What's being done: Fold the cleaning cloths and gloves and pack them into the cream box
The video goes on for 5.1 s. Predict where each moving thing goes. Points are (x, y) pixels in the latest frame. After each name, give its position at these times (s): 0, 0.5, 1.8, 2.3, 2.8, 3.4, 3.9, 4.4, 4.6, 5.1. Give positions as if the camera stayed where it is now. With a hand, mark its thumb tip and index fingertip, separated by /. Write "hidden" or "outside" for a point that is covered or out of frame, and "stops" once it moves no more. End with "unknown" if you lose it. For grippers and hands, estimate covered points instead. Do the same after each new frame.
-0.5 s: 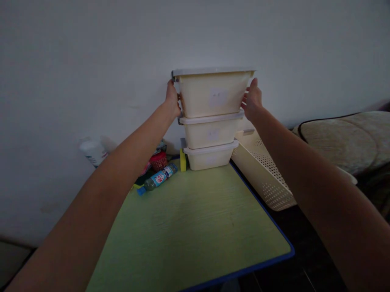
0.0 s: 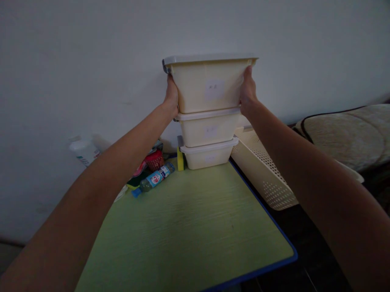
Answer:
cream plastic box: (211, 87) (208, 66) (122, 137) (143, 181) (166, 192) (186, 204) (188, 199) stops
white box lid with grey handle: (211, 58) (209, 24) (100, 86) (136, 145) (164, 165) (184, 177) stops
left hand: (174, 69)/(192, 74) (161, 46)/(187, 49) (41, 115)/(72, 117) (87, 169)/(104, 167) (121, 178)/(134, 180) (142, 191)/(151, 189) (134, 172)/(140, 173) (139, 179)/(137, 174) (138, 180)/(136, 174) (135, 180)/(140, 177)

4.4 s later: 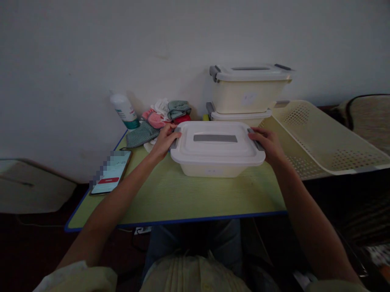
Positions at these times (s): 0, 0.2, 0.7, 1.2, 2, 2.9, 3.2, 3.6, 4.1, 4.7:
white box lid with grey handle: (216, 142) (216, 142) (215, 140) (215, 141) (247, 93) (258, 63) (258, 64) (253, 71) stops
left hand: (180, 134)/(177, 130) (180, 134)/(178, 129) (175, 135)/(178, 134) (167, 139)/(172, 135) (188, 109)/(185, 96) (226, 60)/(221, 64) (226, 63)/(221, 66) unknown
right hand: (247, 134)/(245, 131) (250, 133)/(245, 135) (252, 135)/(243, 132) (269, 145)/(259, 138) (307, 105)/(313, 82) (299, 56)/(294, 63) (297, 60)/(294, 64) (293, 64)/(290, 69) (292, 64)/(289, 69) (307, 56)/(305, 62)

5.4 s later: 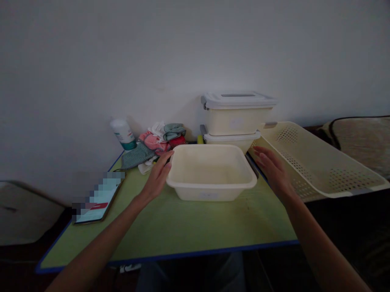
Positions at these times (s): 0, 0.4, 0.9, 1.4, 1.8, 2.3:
cream plastic box: (211, 173) (210, 173) (211, 172) (214, 174) (210, 172) (209, 164)
left hand: (170, 161)/(175, 151) (166, 161)/(173, 152) (165, 179)/(180, 168) (178, 199)/(185, 182) (174, 184)/(181, 165) (172, 178)/(182, 167)
right hand: (259, 153)/(254, 148) (246, 159)/(240, 152) (261, 163)/(233, 157) unknown

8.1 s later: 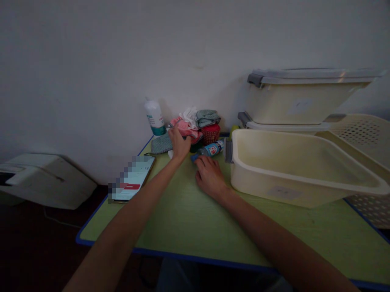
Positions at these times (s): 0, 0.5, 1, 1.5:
pink cleaning cloth: (187, 129) (188, 130) (194, 135) (193, 135)
left hand: (187, 137)/(181, 122) (193, 140)/(192, 127) (191, 132)/(191, 124) (189, 142)/(188, 125)

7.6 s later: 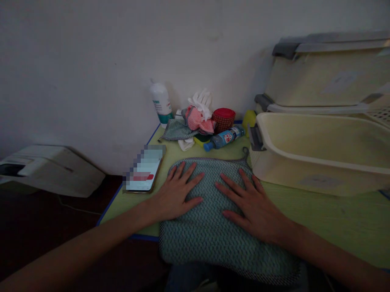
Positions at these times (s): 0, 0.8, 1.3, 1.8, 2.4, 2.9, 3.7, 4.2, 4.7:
green mesh cleaning cloth: (218, 217) (220, 213) (220, 214) (216, 213) (217, 212) (213, 203) (218, 211) (217, 209) (218, 204)
left hand: (201, 200)/(204, 174) (182, 161)/(178, 160) (197, 176)/(199, 171) (201, 183)/(201, 163) (197, 187)/(202, 172) (196, 243)/(216, 231) (162, 253)/(189, 240) (181, 192)/(177, 196) (184, 175)/(182, 179)
right hand: (223, 211)/(215, 185) (226, 206)/(222, 180) (232, 194)/(227, 173) (216, 189)/(213, 169) (223, 194)/(217, 169) (253, 250)/(223, 223) (274, 252)/(255, 246) (248, 192)/(254, 201) (244, 180)/(240, 175)

